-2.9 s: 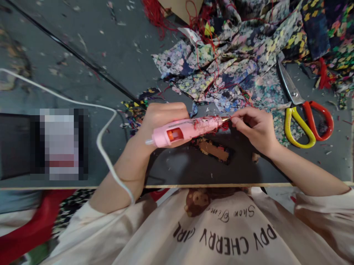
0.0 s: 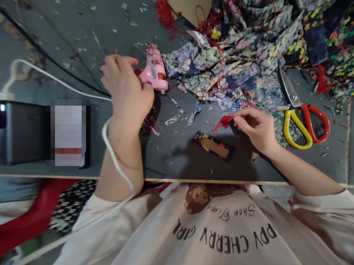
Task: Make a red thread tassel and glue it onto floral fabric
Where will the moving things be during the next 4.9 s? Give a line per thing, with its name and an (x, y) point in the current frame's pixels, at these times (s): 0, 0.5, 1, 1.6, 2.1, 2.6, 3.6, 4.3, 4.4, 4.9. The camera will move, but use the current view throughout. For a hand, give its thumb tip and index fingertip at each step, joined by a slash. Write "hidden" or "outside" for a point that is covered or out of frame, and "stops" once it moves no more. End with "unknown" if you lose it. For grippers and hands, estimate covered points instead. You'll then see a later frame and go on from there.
pink hot glue gun: (153, 72) (146, 71) stops
red thread tassel: (225, 121) (226, 123) (220, 124) stops
left hand: (148, 88)/(134, 62) (231, 131)/(228, 118) (230, 128)/(226, 122) (224, 125)/(225, 124) (223, 125)/(225, 124) (223, 125)/(225, 123) (219, 128)/(224, 125) (225, 131)/(225, 121) (226, 131)/(226, 122) (221, 127)/(225, 126)
right hand: (233, 118)/(232, 121) (230, 122)/(228, 126) (230, 125)/(226, 126) (229, 124)/(225, 126) stops

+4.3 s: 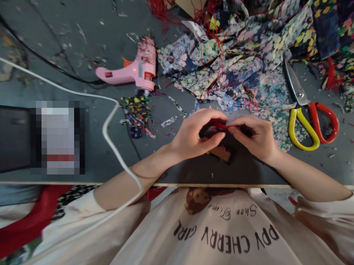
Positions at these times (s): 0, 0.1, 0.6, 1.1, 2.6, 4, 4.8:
left hand: (226, 133)/(226, 122) (227, 134)/(227, 123) (222, 129)/(226, 127) (221, 128)/(227, 127) (223, 129)/(225, 127) (221, 128)/(225, 130) (220, 127)/(223, 127)

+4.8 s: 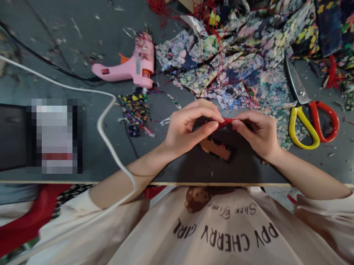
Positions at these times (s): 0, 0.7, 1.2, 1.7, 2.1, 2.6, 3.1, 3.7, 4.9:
left hand: (220, 125)/(223, 126) (219, 122)/(215, 125) (222, 128)/(213, 122) (223, 127)/(216, 121) (222, 126)/(217, 122) stops

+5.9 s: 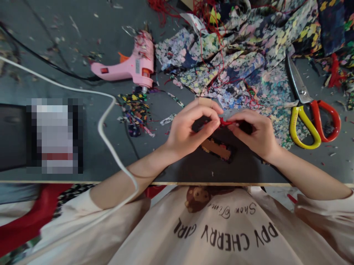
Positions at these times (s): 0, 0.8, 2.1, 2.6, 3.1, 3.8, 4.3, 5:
red thread tassel: (225, 122) (226, 115) stops
left hand: (221, 124)/(217, 125) (218, 128)/(217, 128) (212, 121)/(236, 122) (213, 115)/(236, 122) (213, 121)/(239, 125) (216, 121)/(236, 129) (234, 134)/(229, 147) (236, 137)/(229, 148)
right hand: (230, 125)/(224, 126) (235, 120)/(233, 122) (240, 118)/(232, 116) (245, 117)/(238, 117) (245, 118)/(240, 123) (247, 119)/(241, 123) (230, 134)/(229, 134) (233, 131)/(233, 137)

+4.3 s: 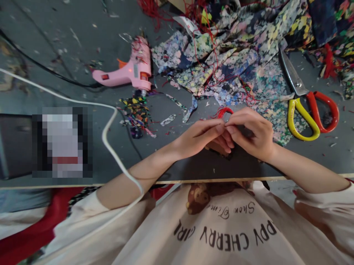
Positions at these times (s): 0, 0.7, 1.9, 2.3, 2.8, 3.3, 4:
left hand: (230, 128)/(228, 142) (233, 131)/(228, 144) (217, 114)/(231, 123) (228, 130)/(226, 125) (224, 131)/(217, 130) (223, 127)/(224, 127) (229, 136)/(235, 127)
right hand: (227, 129)/(226, 129) (230, 126)/(230, 132) (234, 121)/(228, 122) (230, 123)/(227, 125) (226, 131)/(224, 132) (230, 125)/(225, 127) (236, 116)/(236, 124)

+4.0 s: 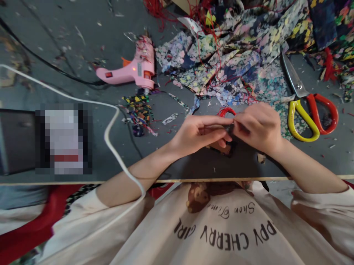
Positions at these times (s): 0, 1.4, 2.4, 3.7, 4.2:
red thread tassel: (226, 111) (219, 125) (223, 129) (220, 124) (219, 126)
left hand: (231, 136)/(236, 127) (227, 129)/(226, 125) (225, 130)/(225, 131) (224, 128)/(227, 123) (225, 128)/(225, 128)
right hand: (238, 116)/(237, 124) (230, 126)/(228, 124) (228, 128)/(227, 133) (228, 127)/(227, 128) (227, 129)/(226, 130)

